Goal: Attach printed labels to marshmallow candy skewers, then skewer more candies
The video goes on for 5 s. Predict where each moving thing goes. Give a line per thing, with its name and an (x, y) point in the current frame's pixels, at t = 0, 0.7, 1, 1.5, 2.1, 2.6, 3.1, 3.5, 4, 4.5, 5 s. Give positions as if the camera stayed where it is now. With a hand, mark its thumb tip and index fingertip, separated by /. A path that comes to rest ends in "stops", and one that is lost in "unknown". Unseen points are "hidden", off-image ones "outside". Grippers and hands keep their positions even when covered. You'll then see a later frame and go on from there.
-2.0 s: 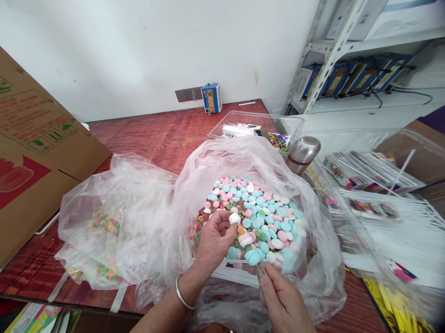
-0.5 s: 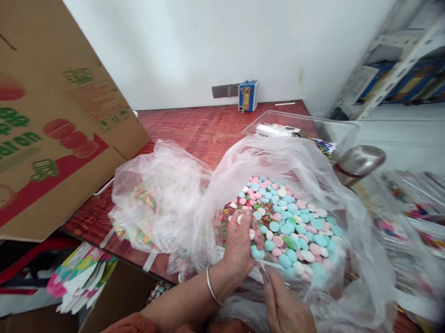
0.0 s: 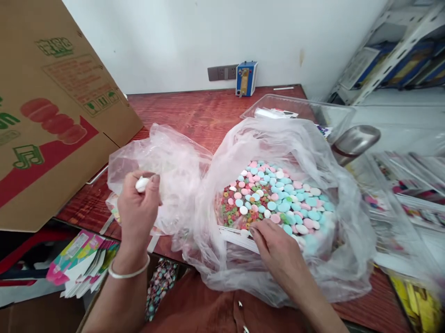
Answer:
candy skewer with white top: (143, 186) (152, 201) stops
white skewer stick: hidden (241, 223) (253, 228) (292, 219) (281, 203) (273, 193) (276, 197) (272, 200) (265, 209) (266, 213) (280, 210)
blue and white marshmallow: hidden hidden hidden hidden (248, 189) (260, 194) (263, 196) (256, 190) (258, 191) (261, 201) (279, 205)
left hand: (163, 180)/(159, 178) (186, 198)/(186, 193) (252, 228)/(254, 225) (253, 196)/(262, 196) (250, 187)/(248, 185) (262, 196)/(257, 186) (266, 200)/(261, 192) (259, 189)/(254, 187) (261, 195)/(257, 189) (263, 207)/(263, 200) (252, 190)/(259, 190)
right hand: (250, 230)/(246, 235) (260, 234)/(256, 238) (262, 238)/(255, 236) (303, 222)/(295, 227) (264, 191)/(258, 193) (264, 197)/(265, 201) (263, 198)/(265, 200) (275, 208)/(270, 219) (267, 217)/(260, 228) (265, 215)/(258, 227) (281, 218)/(279, 225)

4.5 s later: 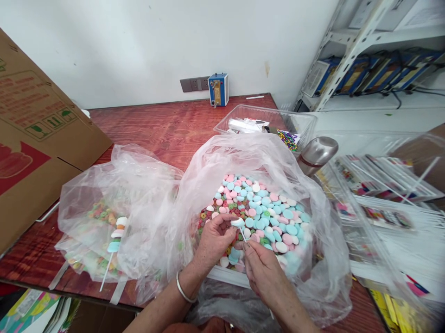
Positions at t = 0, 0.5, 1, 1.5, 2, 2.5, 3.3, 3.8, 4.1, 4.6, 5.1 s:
white skewer stick: (244, 237) (260, 228) (251, 228) (249, 226) (250, 241) (250, 243) (253, 239) (256, 238) (253, 237) (255, 237) (258, 236)
blue and white marshmallow: (238, 223) (258, 223) (250, 224) (248, 223) (249, 240) (247, 240) (253, 238) (256, 237) (253, 236) (254, 236) (258, 234)
left hand: (240, 230)/(240, 222) (230, 209)/(237, 207) (240, 205)/(240, 206) (245, 214)/(242, 203) (231, 229)/(232, 234) (239, 227)/(234, 226) (246, 221)/(248, 226) (232, 194)/(235, 194) (240, 192)/(243, 193) (237, 204)/(247, 199) (249, 207)/(248, 204)
right hand: (242, 240)/(237, 253) (261, 238)/(260, 245) (256, 241)/(254, 249) (255, 239)/(250, 244) (258, 250)/(252, 254) (258, 257)/(252, 256) (254, 250)/(246, 243) (257, 247)/(252, 255) (257, 247)/(251, 254) (258, 247)/(253, 257) (260, 246)/(252, 255)

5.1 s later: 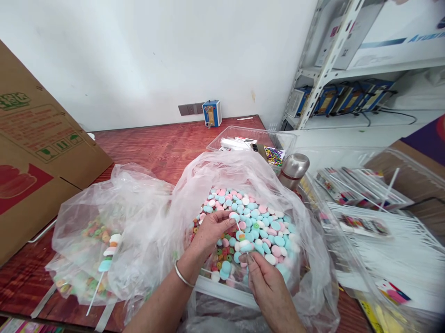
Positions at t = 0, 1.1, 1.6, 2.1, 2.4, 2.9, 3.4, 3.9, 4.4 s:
white skewer stick: (246, 248) (246, 250) (246, 250) (246, 247) (241, 245) (242, 261) (235, 254) (224, 259) (225, 261)
blue and white marshmallow: (246, 246) (246, 249) (246, 247) (245, 246) (242, 247) (243, 262) (235, 256) (226, 263) (227, 264)
pink, white and blue marshmallow: (234, 216) (235, 222) (239, 226) (240, 232) (234, 234) (232, 239) (230, 243) (218, 248) (219, 249)
left hand: (237, 219)/(237, 217) (239, 226)/(238, 220) (241, 231)/(244, 225) (237, 238)/(246, 230) (222, 226)/(233, 228) (231, 237)/(238, 250) (202, 239)/(206, 237) (207, 234)/(205, 232) (215, 243)/(210, 239)
right hand: (247, 257)/(241, 268) (246, 255)/(241, 264) (246, 251)/(241, 261) (244, 249)/(239, 260) (243, 255)/(243, 269) (249, 287)/(243, 279) (236, 270)/(237, 283) (231, 275)/(230, 288) (232, 276)/(229, 288)

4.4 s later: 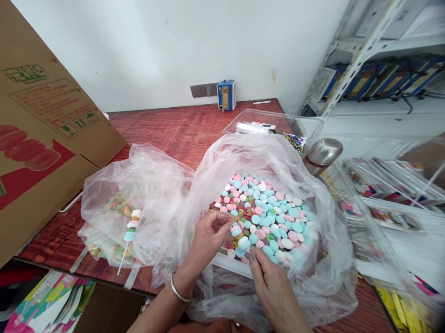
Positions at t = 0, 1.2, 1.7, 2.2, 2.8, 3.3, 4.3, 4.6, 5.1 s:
white skewer stick: (242, 241) (245, 243) (247, 243) (246, 243) (255, 233) (253, 234) (259, 212) (265, 204) (265, 204)
blue and white marshmallow: (244, 244) (248, 246) (249, 244) (248, 247) (256, 237) (256, 238) (260, 216) (266, 209) (266, 207)
pink, white and blue marshmallow: (236, 230) (239, 233) (240, 234) (243, 234) (251, 224) (249, 226) (255, 203) (263, 196) (263, 195)
left hand: (234, 224)/(228, 220) (232, 220)/(235, 220) (236, 228)/(237, 225) (239, 218)/(249, 228) (228, 210)/(233, 206) (238, 208)/(244, 206) (239, 209)/(245, 209) (256, 214)/(252, 204) (265, 224)/(260, 211)
right hand: (250, 255)/(246, 265) (253, 258)/(247, 268) (262, 261)/(252, 249) (253, 262)/(243, 252) (258, 244)/(252, 255) (258, 247)/(253, 255) (259, 225)/(256, 233) (262, 218)/(257, 221) (260, 216)/(260, 224)

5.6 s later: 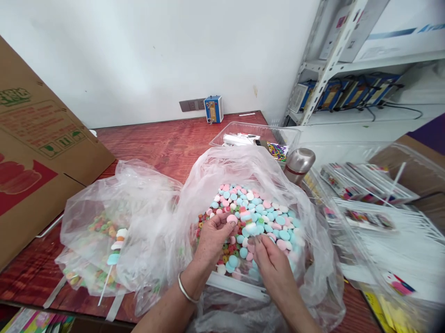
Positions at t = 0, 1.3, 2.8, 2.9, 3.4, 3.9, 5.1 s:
white skewer stick: (250, 225) (245, 245) (205, 245) (121, 238) (107, 246) (99, 250) (99, 250)
white skewer stick: hidden hidden hidden hidden hidden (220, 261) (242, 242)
blue and white marshmallow: (252, 228) (247, 249) (205, 255) (192, 255) (138, 257) (96, 259) (96, 259)
pink, white and blue marshmallow: (245, 216) (241, 236) hidden hidden hidden (100, 248) (100, 248)
pink marshmallow: (232, 219) (234, 222) (191, 225) (127, 228) (112, 234) (103, 238) (103, 238)
left hand: (238, 220)/(235, 215) (240, 227)/(238, 220) (189, 225)/(188, 205) (137, 227)/(125, 205) (105, 233)/(101, 223) (206, 259)/(211, 250) (214, 231)/(221, 227)
right hand: (253, 240)/(251, 252) (250, 257)/(246, 269) (226, 265)/(222, 258) (228, 267)/(225, 260) (233, 275)/(227, 281) (236, 274)/(228, 268) (248, 251)/(245, 257)

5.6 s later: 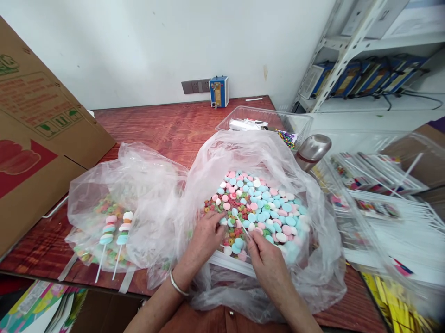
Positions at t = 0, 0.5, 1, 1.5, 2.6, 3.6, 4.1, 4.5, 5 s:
white skewer stick: (245, 230) (234, 236) (237, 236) (239, 234) (236, 232) (243, 232) (235, 235) (235, 236) (245, 236)
blue and white marshmallow: (223, 221) (225, 216) (228, 219) (241, 236) (237, 233) (243, 232) (236, 236) (236, 237) (248, 240)
left hand: (224, 224)/(229, 214) (229, 219)/(227, 210) (234, 224)/(230, 214) (237, 242)/(244, 231) (229, 214)/(229, 215) (216, 216)/(221, 222) (229, 218)/(223, 220) (233, 229)/(233, 224) (246, 234)/(242, 235)
right hand: (249, 238)/(247, 247) (240, 248)/(238, 265) (241, 246)/(231, 254) (243, 242)/(243, 255) (241, 241)/(246, 256) (245, 241)/(252, 258) (239, 243)/(245, 261) (241, 245)/(240, 260) (251, 248)/(246, 257)

